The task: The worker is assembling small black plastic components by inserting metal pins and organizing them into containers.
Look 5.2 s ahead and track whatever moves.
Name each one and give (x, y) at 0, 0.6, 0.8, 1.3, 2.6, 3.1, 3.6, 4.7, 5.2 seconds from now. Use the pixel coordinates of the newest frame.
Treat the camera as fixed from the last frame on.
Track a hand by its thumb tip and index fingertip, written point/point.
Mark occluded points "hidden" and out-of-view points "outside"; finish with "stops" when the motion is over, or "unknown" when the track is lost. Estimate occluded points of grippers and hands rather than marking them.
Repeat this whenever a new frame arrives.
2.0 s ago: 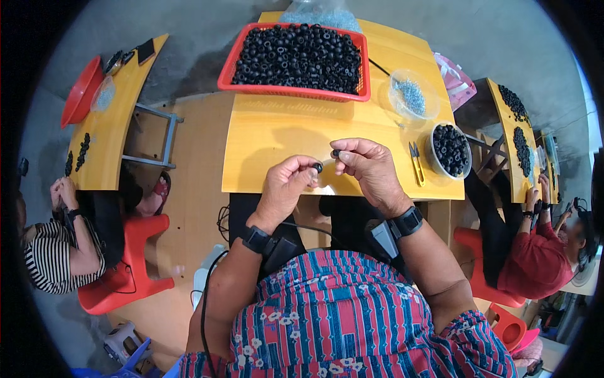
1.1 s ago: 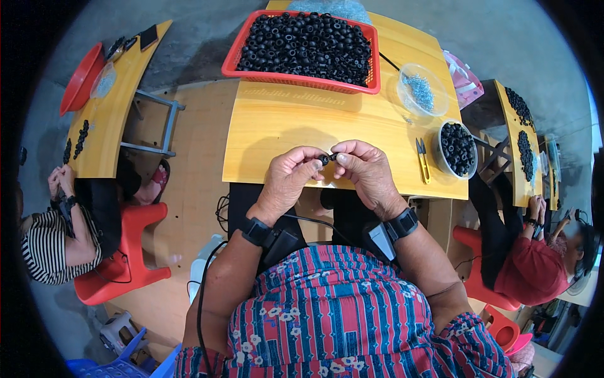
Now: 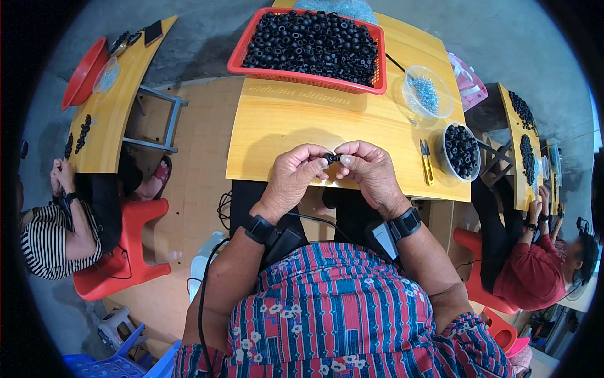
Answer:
left hand: (322, 161)/(328, 155) (324, 162)/(328, 156) (325, 162)/(328, 156) (326, 162)/(329, 158) (325, 164)/(329, 156) (325, 163)/(329, 153) (327, 168)/(331, 156) (337, 174)/(338, 153) (335, 175)/(338, 148)
right hand: (342, 157)/(337, 151) (342, 158)/(338, 152) (342, 157)/(338, 153) (343, 159)/(341, 154) (343, 156)/(334, 158) (342, 157)/(330, 165) (343, 157)/(331, 168) (332, 171)/(324, 161) (337, 164)/(326, 160)

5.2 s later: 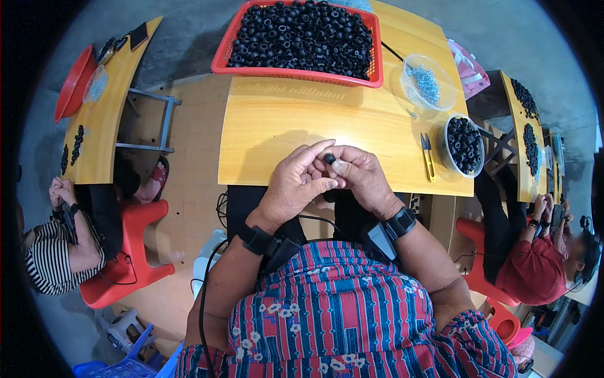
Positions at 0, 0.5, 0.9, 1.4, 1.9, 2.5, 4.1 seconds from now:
black rounded plastic shell: (329, 159) (328, 156) (326, 155) (325, 153) (322, 155) (323, 155) (318, 154)
small black plastic insert: hidden hidden hidden hidden (340, 90) (349, 93) (326, 147)
left hand: (331, 176)/(333, 147) (323, 164)/(328, 149) (323, 163)/(326, 148) (323, 161)/(325, 149) (321, 161)/(323, 150) (322, 162)/(324, 151) (318, 161)/(320, 148)
right hand: (332, 165)/(320, 160) (342, 149)/(324, 159) (340, 147)/(322, 158) (326, 155)/(319, 161) (341, 138)/(340, 139) (348, 98)/(352, 97) (329, 148)/(329, 149)

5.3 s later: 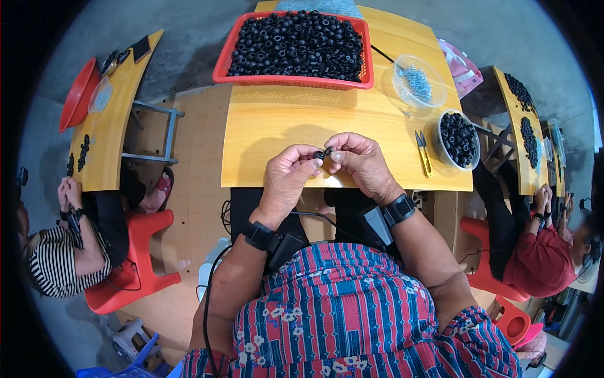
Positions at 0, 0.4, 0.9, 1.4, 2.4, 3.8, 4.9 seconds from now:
right hand: (334, 154)/(328, 146) (333, 153)/(327, 147) (332, 153)/(326, 149) (333, 154)/(327, 150) (330, 155)/(323, 148) (331, 151)/(321, 163) (330, 156)/(319, 162)

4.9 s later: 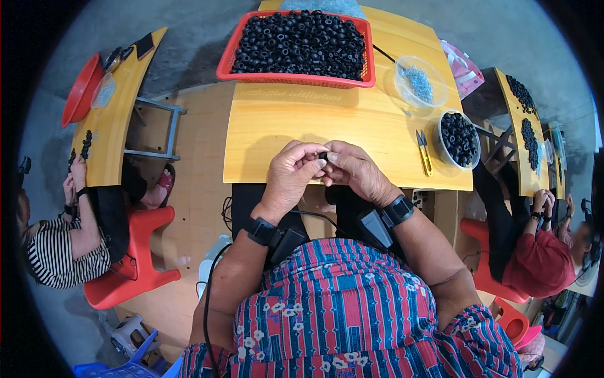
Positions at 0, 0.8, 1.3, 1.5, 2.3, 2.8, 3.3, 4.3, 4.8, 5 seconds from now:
right hand: (331, 153)/(321, 159) (330, 150)/(319, 161) (330, 152)/(321, 160) (327, 159)/(321, 160) (325, 164)/(319, 158) (323, 166)/(318, 160) (325, 163)/(319, 160) (342, 141)/(328, 152) (334, 143)/(327, 154) (333, 145)/(328, 151)

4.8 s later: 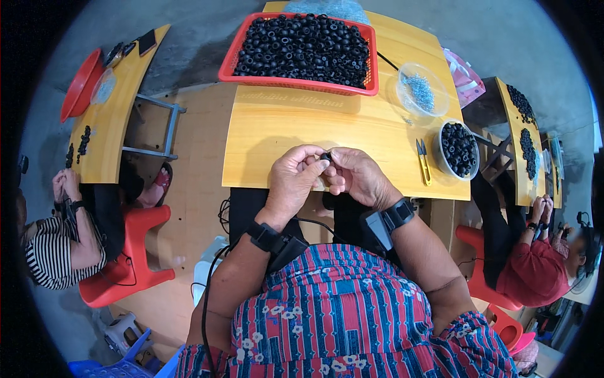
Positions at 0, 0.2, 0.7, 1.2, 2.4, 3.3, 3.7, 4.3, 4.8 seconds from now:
black rounded plastic shell: (326, 157) (325, 158) (325, 160) (328, 164) (327, 167) (325, 168) (326, 169) (325, 172) (330, 164)
left hand: (324, 163)/(325, 156) (325, 163)/(323, 159) (325, 165)/(324, 161) (328, 169)/(327, 164) (325, 171)/(325, 165) (323, 171)/(326, 162) (326, 174)/(328, 155) (332, 178)/(332, 158) (326, 172)/(332, 155)
right hand: (334, 150)/(327, 161) (333, 152)/(328, 158) (332, 158)/(328, 156) (334, 161)/(339, 160) (335, 161)/(339, 173) (334, 162)/(330, 173) (330, 166)/(327, 173) (325, 175)/(322, 175) (337, 158)/(329, 169)

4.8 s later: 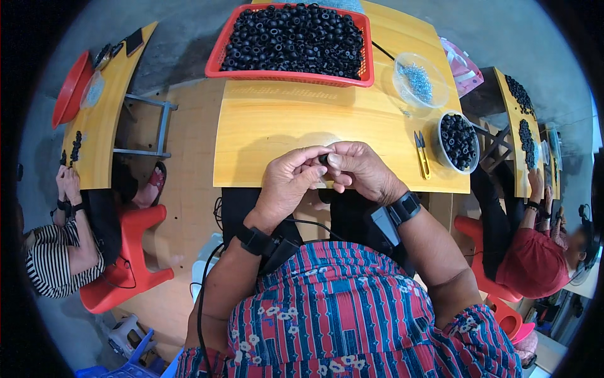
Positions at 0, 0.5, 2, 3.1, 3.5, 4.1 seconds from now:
black rounded plastic shell: (325, 160) (325, 158) (397, 125) hidden hidden hidden
left hand: (321, 169)/(326, 150) (321, 165)/(325, 151) (310, 161)/(310, 141) (325, 175)/(330, 157) (324, 176)/(331, 157) (314, 161)/(322, 153)
right hand: (331, 154)/(324, 166) (335, 150)/(329, 163) (391, 131)/(394, 120) (318, 64)/(316, 54) (301, 65)/(307, 59) (322, 94)/(312, 90)

